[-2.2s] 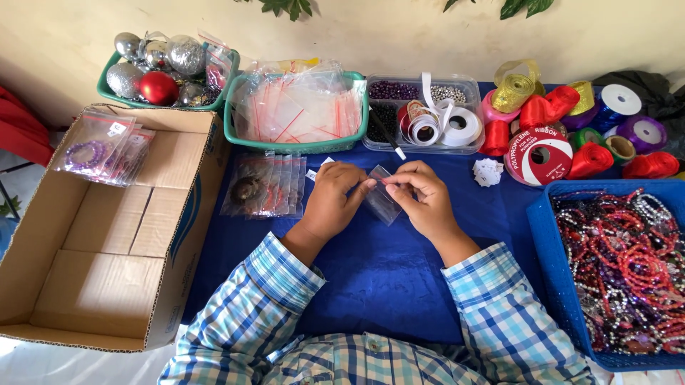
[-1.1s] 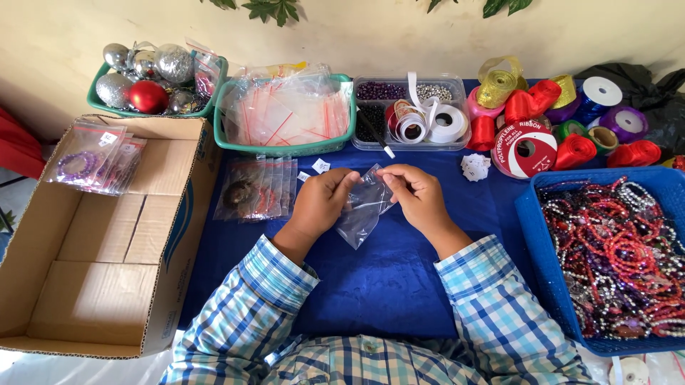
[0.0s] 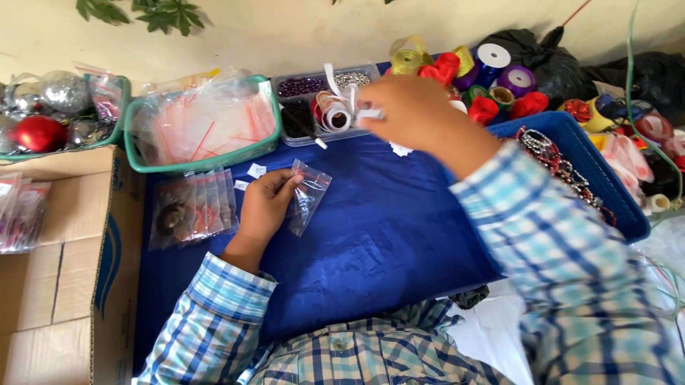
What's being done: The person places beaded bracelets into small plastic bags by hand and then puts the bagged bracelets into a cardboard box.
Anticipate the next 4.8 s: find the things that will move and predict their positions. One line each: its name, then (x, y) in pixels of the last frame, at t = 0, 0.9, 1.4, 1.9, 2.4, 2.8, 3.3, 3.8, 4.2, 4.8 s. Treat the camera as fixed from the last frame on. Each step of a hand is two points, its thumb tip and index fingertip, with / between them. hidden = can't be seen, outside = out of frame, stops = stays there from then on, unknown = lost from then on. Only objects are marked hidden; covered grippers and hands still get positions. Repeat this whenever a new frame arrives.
small clear zip bag: (307, 197) (306, 195) (306, 197) (306, 197) (315, 203) (309, 215) (309, 215) (309, 215) (309, 215) (313, 208)
red and purple beaded bracelet: hidden hidden (484, 157) (507, 134) (396, 137) (297, 156) (318, 192) (316, 205) (323, 181) (338, 163)
left hand: (300, 177)/(303, 178) (299, 175)/(302, 175) (300, 176)/(301, 175) (301, 177)/(301, 176) (312, 184)/(305, 169) (275, 160)/(315, 167) (294, 168)/(330, 181) (299, 177)/(336, 190) (301, 177)/(318, 188) (318, 200)/(300, 176)
right hand: (362, 125)/(362, 107) (494, 165)/(489, 158) (489, 154)/(490, 153) (521, 105)/(513, 110) (395, 81)/(387, 85) (281, 123)/(279, 129) (323, 162)/(319, 160) (327, 178)/(310, 188) (339, 163)/(334, 168) (356, 142)/(348, 150)

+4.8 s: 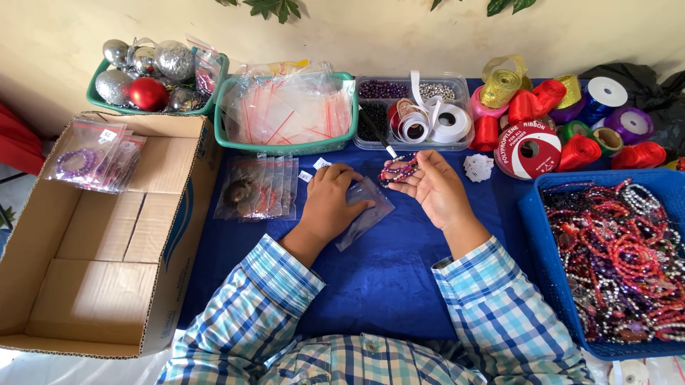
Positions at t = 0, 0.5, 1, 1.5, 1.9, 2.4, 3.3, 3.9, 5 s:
red and purple beaded bracelet: (399, 171) (404, 173) (400, 184) (390, 191) (384, 198) (384, 200) (365, 209) (373, 221) (371, 224)
left hand: (371, 204)/(358, 176) (371, 199)/(369, 176) (372, 199)/(378, 185) (372, 198)/(378, 182) (371, 196)/(376, 181) (372, 196)/(373, 184) (360, 180)/(352, 169) (362, 183)/(364, 176) (360, 183)/(364, 183)
right hand: (423, 153)/(413, 160) (431, 154)/(419, 158) (423, 160)/(412, 164) (397, 180)/(397, 175) (388, 183)/(391, 178) (385, 187)/(389, 171) (387, 180)/(383, 168) (386, 177)/(382, 177) (380, 184)/(378, 182)

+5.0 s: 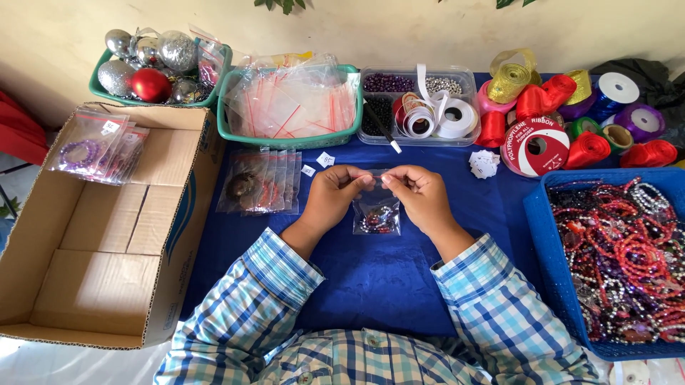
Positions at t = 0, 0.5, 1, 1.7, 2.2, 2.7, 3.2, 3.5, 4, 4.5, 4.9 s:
small clear zip bag: (377, 203) (381, 182) (333, 177) (325, 177) stops
red and purple beaded bracelet: (377, 219) (378, 202) (332, 198) (322, 200) (322, 200) (322, 200) (322, 200) hidden hidden hidden hidden
small clear zip bag: hidden hidden hidden hidden hidden (286, 101) (353, 130) (370, 177) (382, 164) (373, 170) (376, 179)
left hand: (366, 178)/(370, 179) (374, 188)/(375, 168) (281, 134)/(269, 116) (265, 132)/(260, 121) (246, 136)/(246, 123) (251, 132)/(252, 121) (348, 166)/(348, 155) (366, 186)/(366, 183) (374, 194)/(362, 184) (375, 193)/(373, 188) (371, 199)/(370, 196)
right hand: (387, 180)/(384, 177) (401, 167)/(410, 152) (341, 189)/(339, 176) (325, 167)/(333, 157) (284, 123)/(300, 103) (293, 101)/(292, 82) (363, 141)/(373, 116) (387, 185)/(390, 177) (387, 190)/(390, 188) (383, 193)/(385, 192) (388, 188)/(390, 190)

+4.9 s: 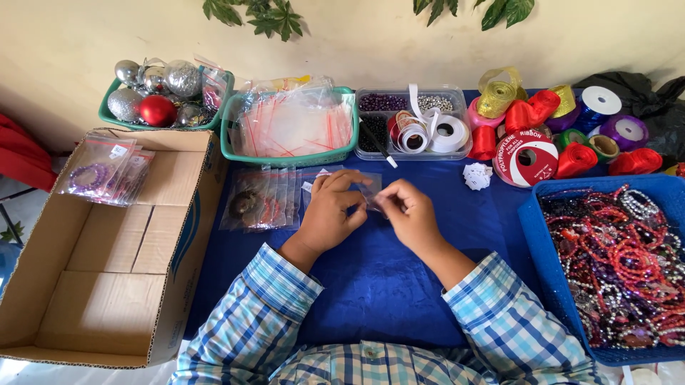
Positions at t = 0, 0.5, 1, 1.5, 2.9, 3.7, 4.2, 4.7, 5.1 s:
small clear zip bag: (367, 190) (372, 200) (369, 206) (361, 213) (387, 223) (392, 220) (395, 219) (381, 220) (376, 214)
black and silver beaded bracelet: hidden hidden hidden hidden hidden (582, 218) (600, 186) (496, 165) (393, 148)
left hand: (363, 209)/(362, 207) (367, 200)/(357, 182) (366, 196)/(363, 193) (363, 191)/(361, 182) (363, 195)/(357, 186) (364, 197)/(359, 188) (366, 196)/(360, 187) (363, 200)/(357, 186) (365, 202)/(361, 163)
right hand: (379, 198)/(381, 200) (390, 192)/(391, 188) (392, 192)/(390, 188) (379, 200)/(378, 195) (586, 220)/(578, 211) (580, 199)/(575, 200) (647, 148)/(619, 168) (514, 140)/(512, 101) (389, 134)/(391, 121)

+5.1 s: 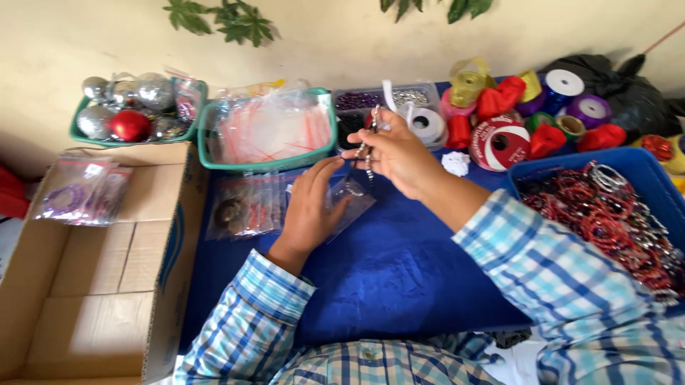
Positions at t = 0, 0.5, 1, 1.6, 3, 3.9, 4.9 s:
small clear zip bag: (351, 203) (325, 217) (325, 217) (325, 217) (336, 210) (341, 216) (342, 205)
black and silver beaded bracelet: (369, 144) (357, 169) (339, 191) (340, 194) (373, 176) (363, 189) (354, 213)
left hand: (346, 199)/(339, 161) (341, 189)/(339, 181) (324, 182)/(336, 187) (334, 192)/(343, 181) (342, 206)/(336, 176) (350, 203)/(346, 175) (335, 188)/(340, 183)
right hand: (364, 131)/(365, 119) (365, 156)/(373, 135) (351, 194)/(343, 178) (352, 201)/(350, 182) (389, 167)/(384, 158) (367, 187)/(372, 180) (365, 182)/(363, 175)

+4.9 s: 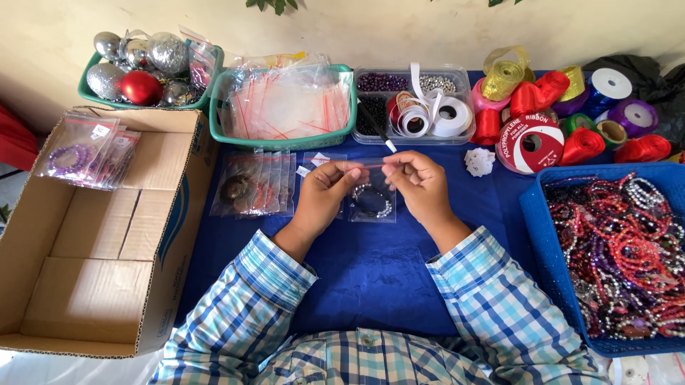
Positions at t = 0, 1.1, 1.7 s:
small clear zip bag: (372, 191) (330, 182) (329, 190)
black and silver beaded bracelet: (372, 201) (330, 196) (329, 201)
left hand: (355, 173)/(361, 168) (319, 152)/(322, 153) (319, 156)/(315, 142)
right hand: (387, 170)/(385, 162) (376, 179)/(372, 162) (365, 187)/(365, 170)

